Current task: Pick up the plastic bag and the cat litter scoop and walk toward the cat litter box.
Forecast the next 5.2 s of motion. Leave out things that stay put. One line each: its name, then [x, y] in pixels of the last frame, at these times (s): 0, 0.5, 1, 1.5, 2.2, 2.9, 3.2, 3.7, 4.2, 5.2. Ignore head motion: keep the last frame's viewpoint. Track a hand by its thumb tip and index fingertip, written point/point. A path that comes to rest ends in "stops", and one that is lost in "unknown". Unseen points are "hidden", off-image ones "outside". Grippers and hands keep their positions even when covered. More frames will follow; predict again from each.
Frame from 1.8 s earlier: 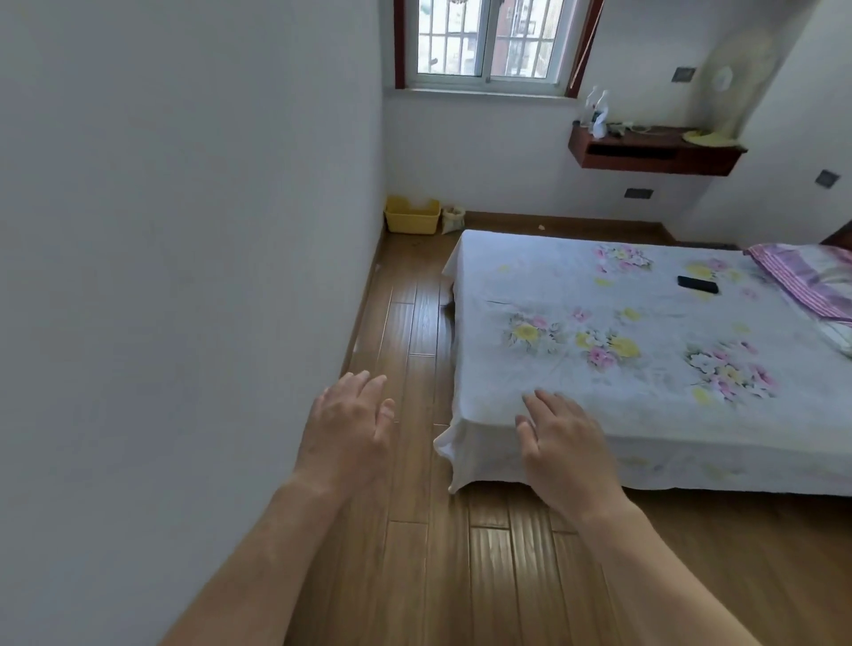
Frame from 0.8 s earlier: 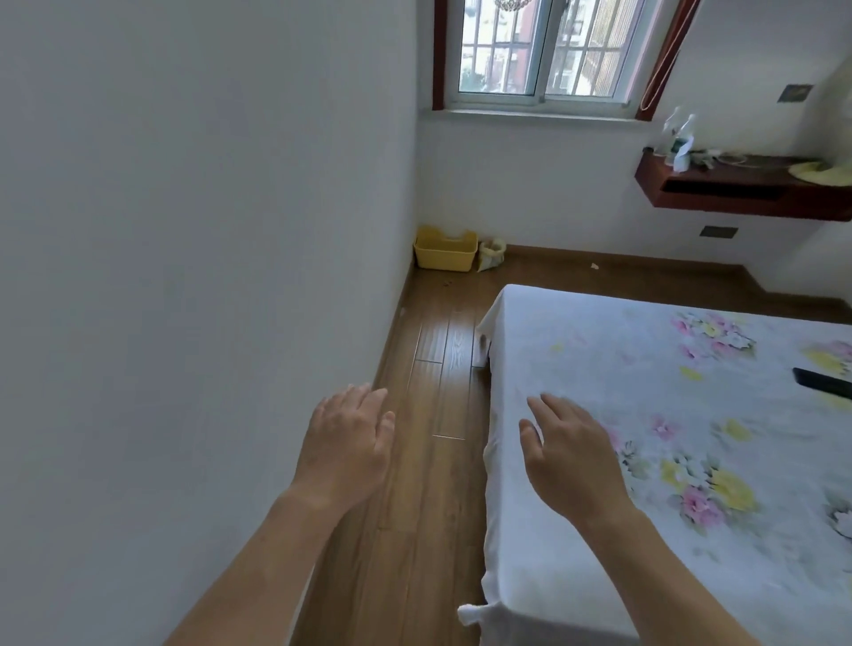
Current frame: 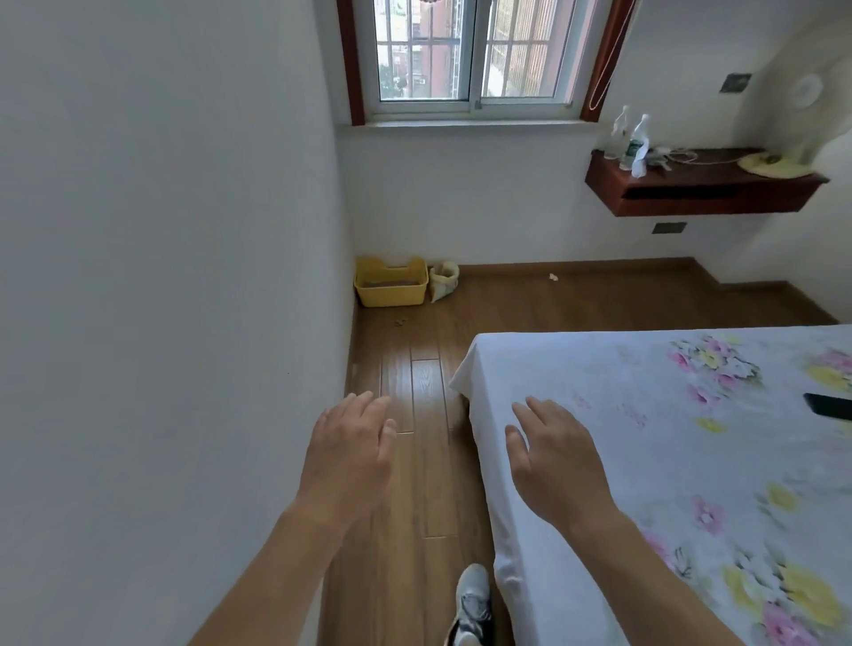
left hand: [387, 419]/[389, 398] [418, 269]/[414, 262] [411, 199]/[409, 196] [437, 160]/[437, 160] [509, 128]/[511, 129] [596, 126]/[600, 130] [649, 129]/[652, 133] [686, 122]/[686, 124] [690, 120]/[688, 122] [664, 141]/[655, 139]
right hand: [517, 430]/[522, 432] [512, 276]/[511, 275] [478, 207]/[482, 209] [492, 176]/[496, 180] [547, 145]/[553, 149] [623, 144]/[630, 152] [679, 142]/[683, 152] [713, 130]/[716, 133] [713, 124]/[714, 126] [682, 147]/[676, 153]

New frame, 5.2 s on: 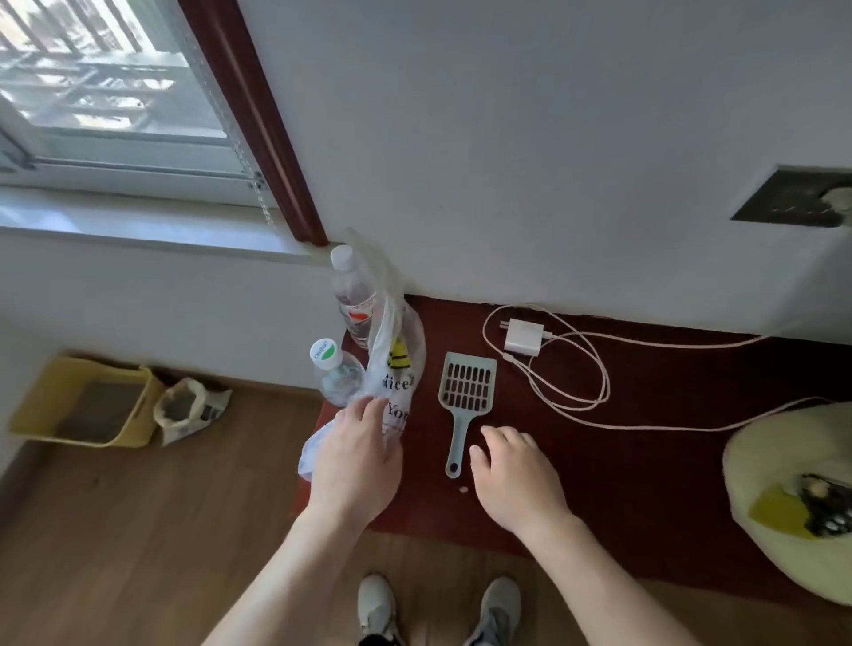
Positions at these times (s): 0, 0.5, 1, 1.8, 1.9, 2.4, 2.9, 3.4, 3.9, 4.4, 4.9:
white plastic bag with smiley face: [391, 360] [388, 373] [388, 372] [384, 343] [383, 341] [373, 328] [282, 357] [35, 550] outside outside outside
pale blue slotted litter scoop: [465, 397] [467, 396] [461, 394] [485, 382] [492, 380] [540, 369] [545, 361] [83, 450] outside outside outside
left hand: [394, 431]/[385, 398] [368, 439]/[353, 411] [353, 444]/[354, 428] [377, 431]/[382, 430] [376, 425]/[381, 422] [413, 437]/[421, 445] [380, 503]/[393, 508] outside outside outside outside
right hand: [477, 441]/[481, 426] [439, 439]/[461, 449] [446, 444]/[461, 461] [467, 444]/[479, 462] [474, 445]/[485, 465] [532, 461]/[546, 481] [565, 491]/[593, 527] [172, 597]/outside outside outside outside

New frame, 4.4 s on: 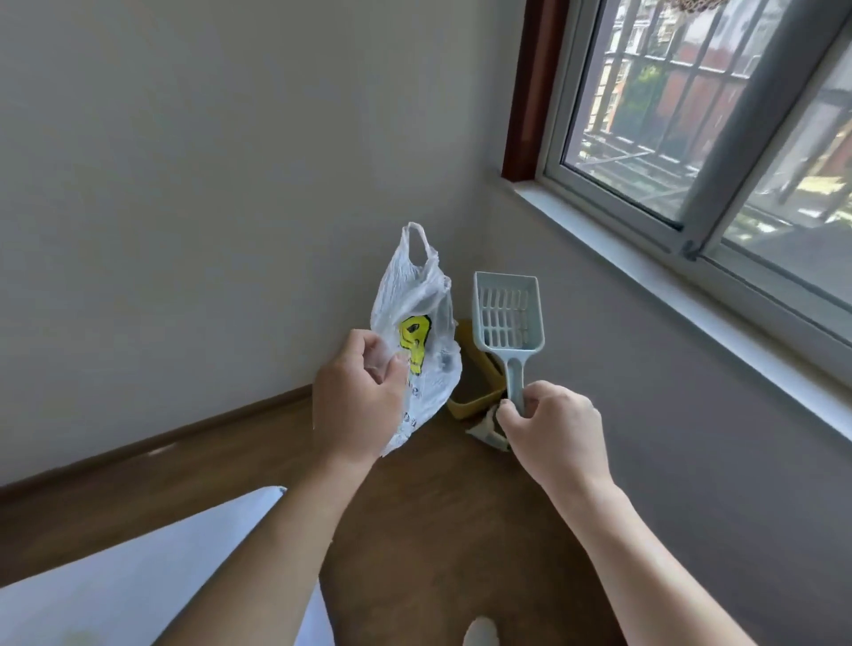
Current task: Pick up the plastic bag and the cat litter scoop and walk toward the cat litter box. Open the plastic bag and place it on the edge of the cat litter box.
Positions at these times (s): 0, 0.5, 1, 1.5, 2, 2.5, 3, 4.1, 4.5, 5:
white plastic bag with smiley face: [415, 340] [382, 252] [353, 191] [394, 186] [403, 239] [422, 306] [430, 331] [437, 336] [428, 336] [423, 348]
pale blue slotted litter scoop: [510, 328] [462, 257] [446, 241] [473, 247] [482, 292] [481, 356] [483, 388] [473, 395] stops
left hand: [398, 355]/[384, 361] [359, 265]/[351, 267] [354, 220]/[347, 216] [404, 213]/[399, 209] [433, 262]/[431, 259] [446, 333]/[443, 332] [451, 358]/[450, 355] [447, 352]/[448, 342] [430, 333]/[432, 325] [410, 344]/[411, 339]
right hand: [504, 399]/[514, 416] [459, 285]/[469, 296] [420, 246]/[425, 255] [447, 240]/[450, 248] [459, 284]/[461, 290] [458, 353]/[459, 358] [461, 383]/[460, 388] [460, 364]/[464, 369] [444, 330]/[454, 328] [436, 331]/[443, 326]

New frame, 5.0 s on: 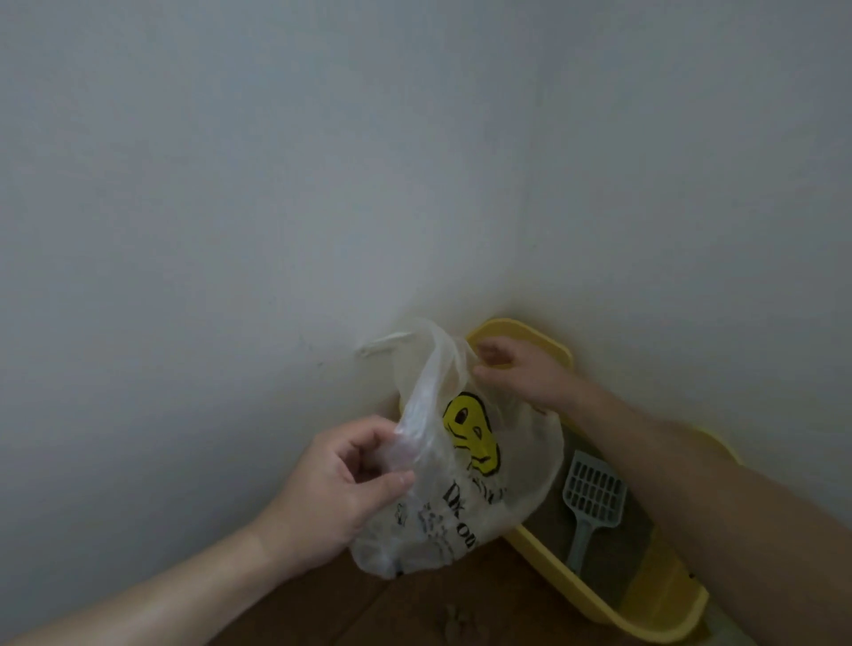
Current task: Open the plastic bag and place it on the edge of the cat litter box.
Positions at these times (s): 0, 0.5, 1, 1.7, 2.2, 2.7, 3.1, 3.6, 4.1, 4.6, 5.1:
white plastic bag with smiley face: [459, 453] [456, 475] [423, 524] [366, 587] [336, 557] [348, 550] [352, 582] [357, 583] [370, 581] [373, 572] [376, 581]
left hand: [424, 480]/[423, 455] [393, 490]/[389, 469] [391, 478]/[359, 369] [343, 470]/[318, 473] [280, 493]/[256, 511] [304, 533]/[293, 541] [368, 530]/[364, 527] [384, 590]/[372, 502] [370, 625]/[374, 506] [344, 621]/[363, 517] [356, 606]/[356, 582]
right hand: [469, 368]/[474, 345] [472, 385]/[473, 380] [438, 410]/[420, 403] [382, 486]/[391, 473] [404, 459]/[400, 472] [415, 492]/[422, 510] [381, 518]/[418, 534] [420, 606]/[363, 518] [389, 637]/[379, 499] [393, 610]/[401, 492] [374, 607]/[370, 542]

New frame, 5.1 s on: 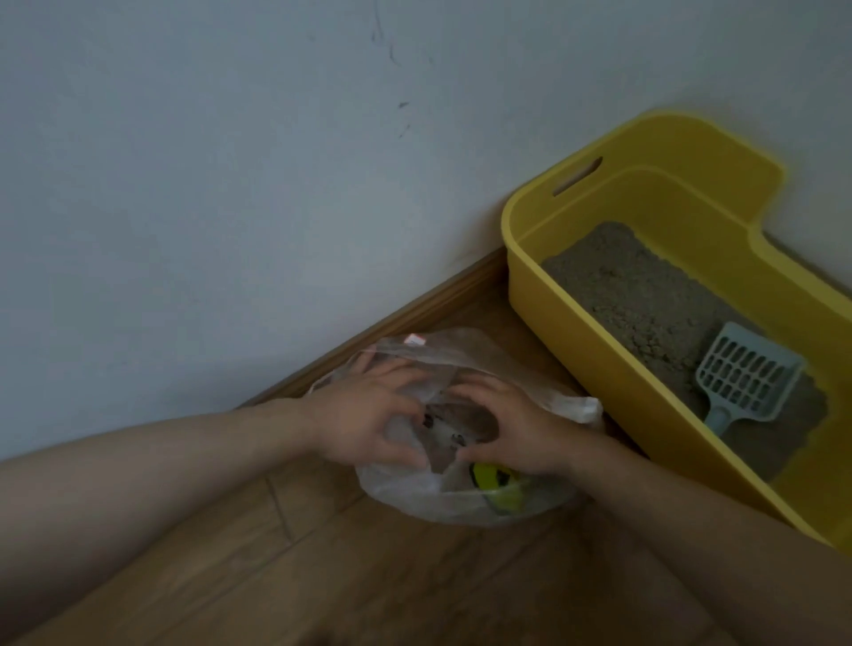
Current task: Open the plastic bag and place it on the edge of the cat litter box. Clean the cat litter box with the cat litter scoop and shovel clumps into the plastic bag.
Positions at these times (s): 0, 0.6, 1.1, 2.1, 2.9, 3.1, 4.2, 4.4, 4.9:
white plastic bag with smiley face: [450, 429] [447, 436] [438, 434] [448, 435] [462, 438] [458, 443] [517, 424] [513, 417] [518, 423]
left hand: [429, 453]/[425, 426] [429, 471]/[405, 428] [404, 428]/[395, 408] [354, 428]/[365, 407] [409, 413]/[415, 369] [411, 413]/[426, 368] [503, 319]/[562, 290] [501, 321]/[566, 289] [519, 335]/[574, 288]
right hand: [447, 456]/[442, 387] [472, 471]/[476, 372] [461, 431]/[474, 419] [540, 443]/[556, 456] [542, 446]/[553, 452] [537, 448]/[536, 431] [668, 336]/[663, 273] [711, 371]/[709, 321] [707, 431]/[697, 391]

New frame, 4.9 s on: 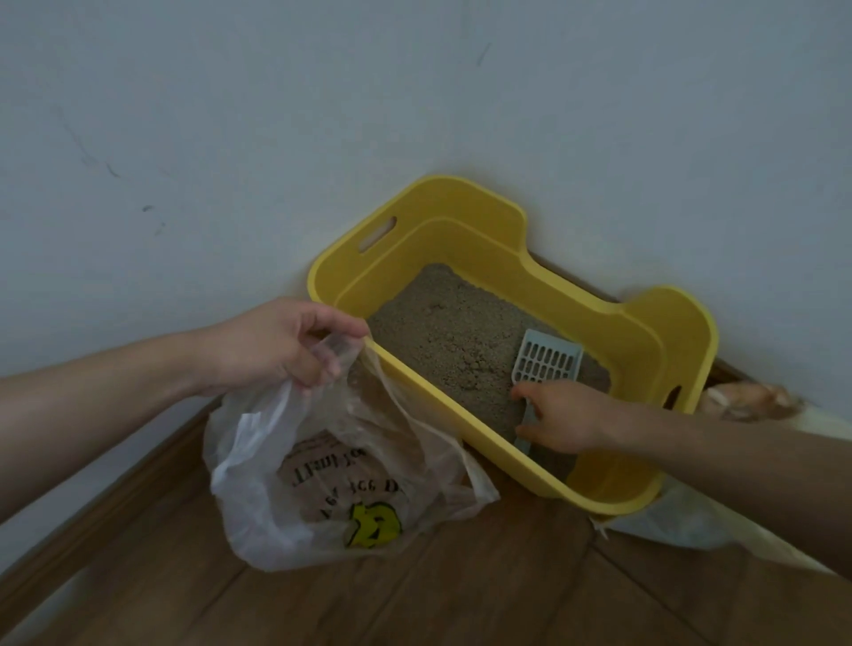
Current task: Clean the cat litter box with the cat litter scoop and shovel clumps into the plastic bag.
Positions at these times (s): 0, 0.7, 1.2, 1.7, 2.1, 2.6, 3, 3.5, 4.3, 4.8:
white plastic bag with smiley face: [335, 466] [345, 462] [346, 468] [363, 459] [364, 455] [360, 458] [361, 459] [364, 458] [360, 449] [346, 464]
pale blue slotted litter scoop: [543, 372] [545, 371] [525, 367] [546, 384] [544, 412] [533, 412] [513, 398] [463, 362] [420, 326] [465, 316]
cat litter clumps: [475, 369] [475, 369] [475, 369] [475, 369] [475, 369] [475, 369] [475, 369] [475, 369] [407, 310] [452, 311]
left hand: [319, 385]/[368, 332] [319, 391]/[373, 337] [325, 393]/[381, 339] [355, 383]/[410, 331] [365, 383]/[419, 337] [353, 385]/[407, 336] [352, 385]/[405, 339] [357, 391]/[402, 340] [352, 378]/[394, 330] [321, 388]/[377, 329]
right hand: [514, 425]/[508, 392] [509, 424]/[507, 415] [530, 401]/[528, 402] [593, 397]/[586, 374] [584, 421]/[590, 424] [595, 432]/[614, 441] [561, 422]/[571, 424] [509, 383]/[505, 384] [467, 361]/[468, 359] [521, 357]/[518, 351]

